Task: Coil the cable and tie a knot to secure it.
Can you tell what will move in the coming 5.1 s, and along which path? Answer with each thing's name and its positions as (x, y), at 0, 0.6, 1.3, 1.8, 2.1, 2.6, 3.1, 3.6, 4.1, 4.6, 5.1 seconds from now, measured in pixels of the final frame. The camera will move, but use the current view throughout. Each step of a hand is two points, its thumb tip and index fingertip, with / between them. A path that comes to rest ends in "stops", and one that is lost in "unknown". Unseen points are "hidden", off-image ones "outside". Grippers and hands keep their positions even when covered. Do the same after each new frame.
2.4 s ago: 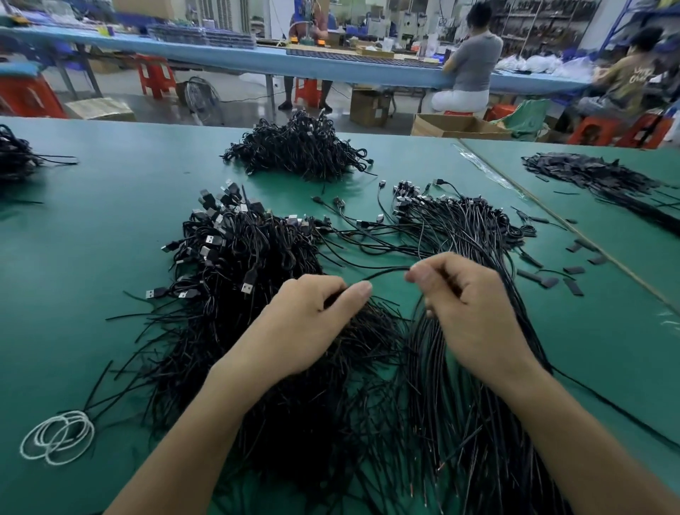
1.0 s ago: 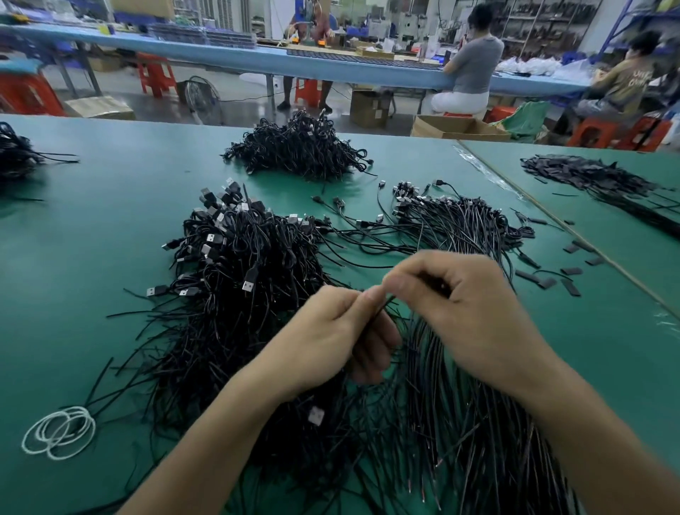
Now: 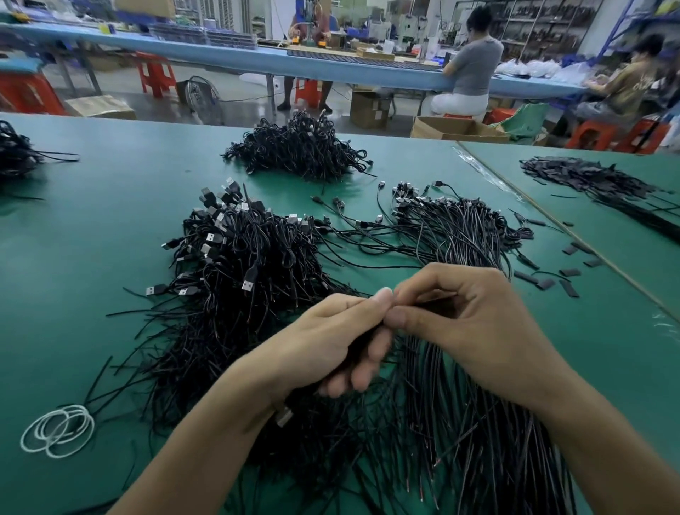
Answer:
black USB cable: (359, 345) (364, 334) (330, 283) (324, 277) (320, 280) (365, 312) (341, 284) (340, 342) (356, 346) (363, 353) (349, 366)
black twist tie: hidden hidden hidden hidden (399, 354) (370, 325) (328, 282) hidden hidden hidden hidden
left hand: (395, 286)/(379, 357) (368, 280)/(409, 313) (331, 252)/(337, 309) (318, 245)/(335, 303) (305, 239)/(343, 303) (360, 276)/(384, 273) (315, 233)/(374, 280) (363, 301)/(351, 337) (401, 389)/(375, 370) (392, 378)/(376, 377) (380, 362)/(369, 374)
right hand: (387, 314)/(392, 312) (363, 298)/(367, 293) (396, 376)/(403, 378) (391, 386)/(406, 380) (402, 364)/(396, 348) (378, 275)/(367, 270) (359, 304)/(352, 297) (358, 315)/(350, 318) (353, 338)/(359, 320) (352, 346)/(361, 341) (354, 340)/(357, 340)

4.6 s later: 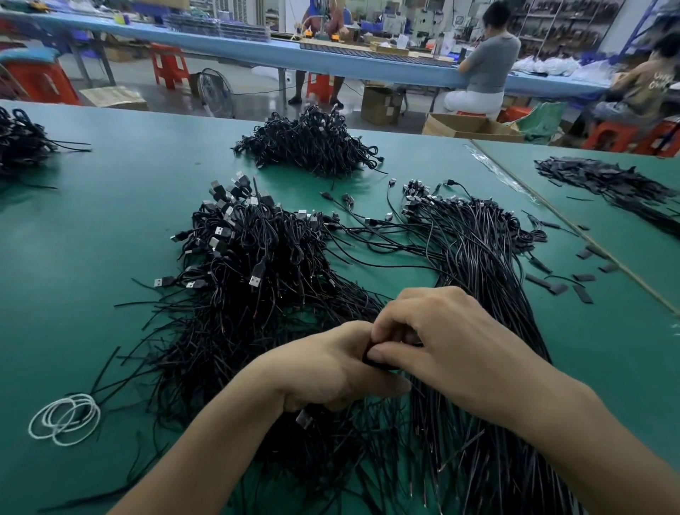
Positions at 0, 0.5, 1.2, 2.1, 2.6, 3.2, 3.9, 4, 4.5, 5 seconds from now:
black USB cable: (372, 356) (357, 368) (363, 369) (348, 376) (370, 333) (387, 278) (390, 292) (384, 292) (392, 300) (384, 283)
black twist tie: hidden hidden hidden hidden hidden (391, 281) (395, 297) (390, 302) (391, 303) (387, 290)
left hand: (401, 382)/(384, 381) (388, 365)/(377, 376) (397, 383)/(382, 383) (386, 368)/(394, 365) (393, 344)/(405, 337) (382, 288)/(393, 258) (420, 305)/(377, 285) (410, 307)/(382, 286) (367, 256)/(376, 273) (383, 297)/(367, 295)
right hand: (361, 349)/(370, 344) (364, 343)/(366, 342) (367, 357)/(356, 360) (372, 358)/(370, 364) (375, 320)/(382, 316) (392, 289)/(420, 278) (402, 286)/(440, 281) (399, 292)/(432, 286) (402, 307)/(442, 291) (398, 288)/(441, 285)

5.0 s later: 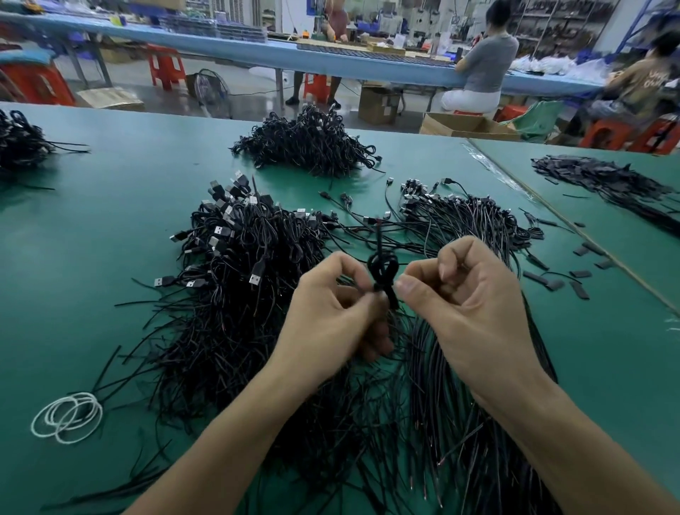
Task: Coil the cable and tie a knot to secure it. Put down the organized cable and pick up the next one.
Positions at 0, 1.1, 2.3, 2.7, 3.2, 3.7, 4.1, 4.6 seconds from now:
black USB cable: (382, 278) (287, 207) hidden hidden hidden hidden hidden hidden
black USB cable: hidden hidden (385, 279) (390, 280) (361, 330) (345, 297) (380, 329) (356, 314)
left hand: (381, 292)/(366, 290) (304, 217)/(291, 213) (367, 261)/(328, 285) (405, 298)/(362, 335) (364, 253)/(402, 268) (363, 235)/(375, 290) (390, 277)/(392, 349) (356, 238)/(396, 252)
right hand: (396, 283)/(438, 279) (463, 335)/(472, 328) (455, 353)/(428, 287) (447, 267)/(437, 288) (369, 338)/(379, 361) (386, 297)/(382, 334) (382, 312)/(392, 320) (361, 337)/(369, 362)

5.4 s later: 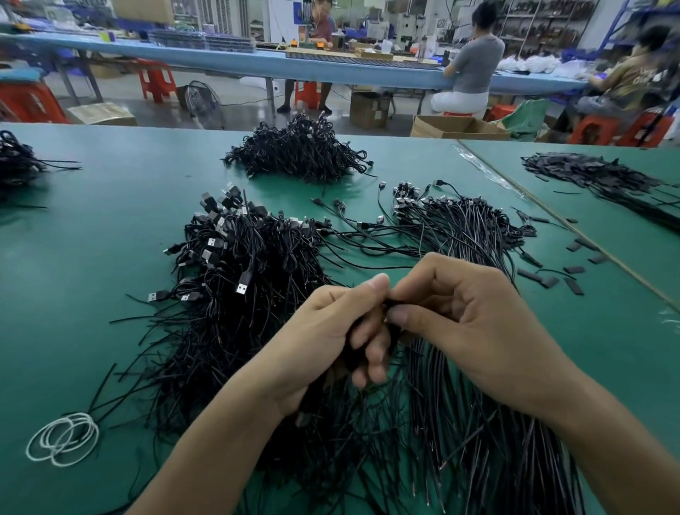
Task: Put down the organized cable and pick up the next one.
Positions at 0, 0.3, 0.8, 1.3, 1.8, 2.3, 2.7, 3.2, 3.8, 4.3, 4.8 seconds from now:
black USB cable: (367, 345) (363, 341) (312, 276) (309, 283) (355, 305) (354, 307) (349, 350) (361, 363) (359, 349) (388, 281) (371, 300)
black twist tie: hidden hidden hidden (371, 349) (326, 259) hidden hidden hidden hidden (389, 282) (374, 307)
left hand: (392, 278)/(359, 347) (374, 280)/(412, 327) (310, 240)/(319, 300) (284, 232)/(329, 306) (353, 257)/(381, 268) (352, 259)/(339, 325) (394, 291)/(367, 366) (402, 401)/(390, 393) (376, 333)/(391, 340) (393, 301)/(381, 288) (331, 241)/(383, 230)
right hand: (385, 312)/(391, 310) (372, 310)/(367, 306) (353, 384)/(367, 372) (370, 338)/(368, 340) (358, 286)/(355, 281) (364, 315)/(363, 331) (362, 340)/(360, 344) (361, 353)/(356, 363) (384, 324)/(386, 326) (396, 276)/(423, 281) (383, 316)/(400, 311)

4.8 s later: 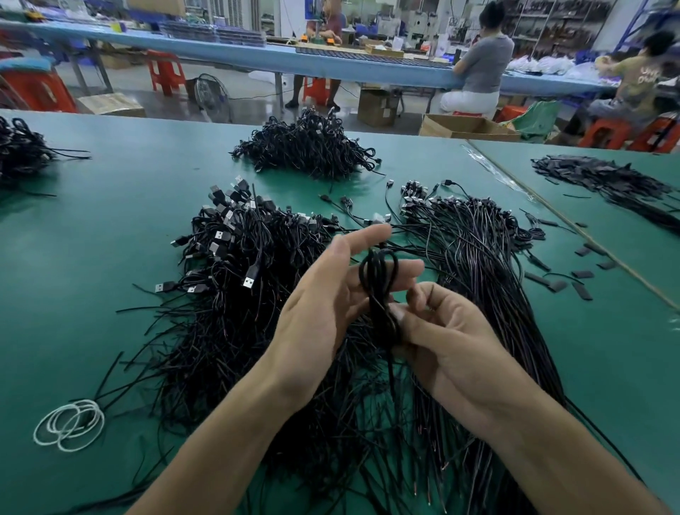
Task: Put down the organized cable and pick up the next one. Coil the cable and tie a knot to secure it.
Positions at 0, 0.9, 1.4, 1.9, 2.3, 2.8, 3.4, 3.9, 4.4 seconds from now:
black USB cable: (380, 299) (414, 278) (371, 298) (390, 322) (407, 330) (379, 301) (290, 231) (271, 215) hidden
black USB cable: hidden hidden hidden hidden hidden hidden hidden (479, 296) (386, 316)
black twist tie: (382, 307) (413, 274) (375, 311) (393, 305) (407, 301) (381, 304) hidden hidden hidden
left hand: (342, 239)/(394, 229) (416, 321)/(412, 315) (346, 264)/(362, 265) (422, 304)/(431, 305) (409, 316)/(399, 306) (380, 312)/(379, 300) (308, 236)/(300, 200) (302, 233)/(289, 168) (297, 218)/(288, 177)
right hand: (392, 316)/(409, 311) (418, 262)/(457, 273) (380, 311)/(417, 314) (411, 291)/(439, 299) (400, 285)/(425, 302) (383, 301)/(410, 310) (468, 326)/(476, 313) (496, 305)/(481, 294) (348, 357)/(365, 381)

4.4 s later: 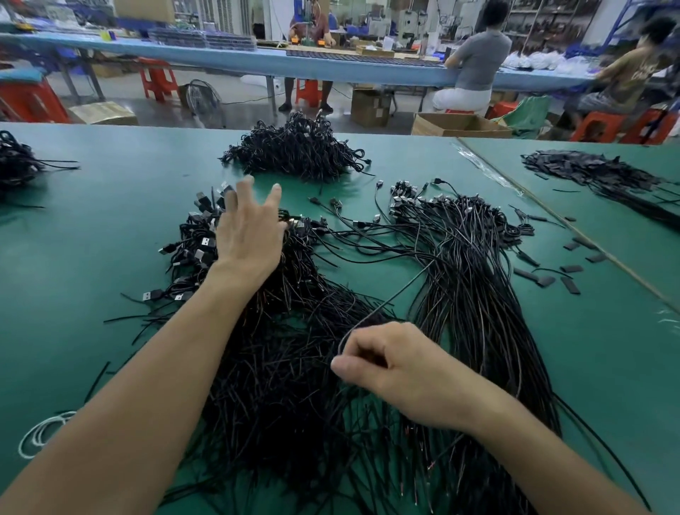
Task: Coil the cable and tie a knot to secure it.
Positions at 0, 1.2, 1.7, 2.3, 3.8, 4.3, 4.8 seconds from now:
black USB cable: (367, 316) (370, 306) (387, 313) (347, 318) (357, 341) (357, 360) (318, 302)
left hand: (282, 221)/(272, 182) (363, 301)/(332, 323) (390, 284)/(371, 360) (364, 274)/(356, 353) (377, 285)/(378, 371) (360, 305)/(367, 344) (321, 264)/(337, 319)
right hand: (329, 359)/(347, 382) (372, 342)/(366, 285) (389, 292)/(379, 326) (385, 267)/(385, 278) (369, 318)/(383, 313) (359, 326)/(367, 323) (366, 335)/(379, 327)

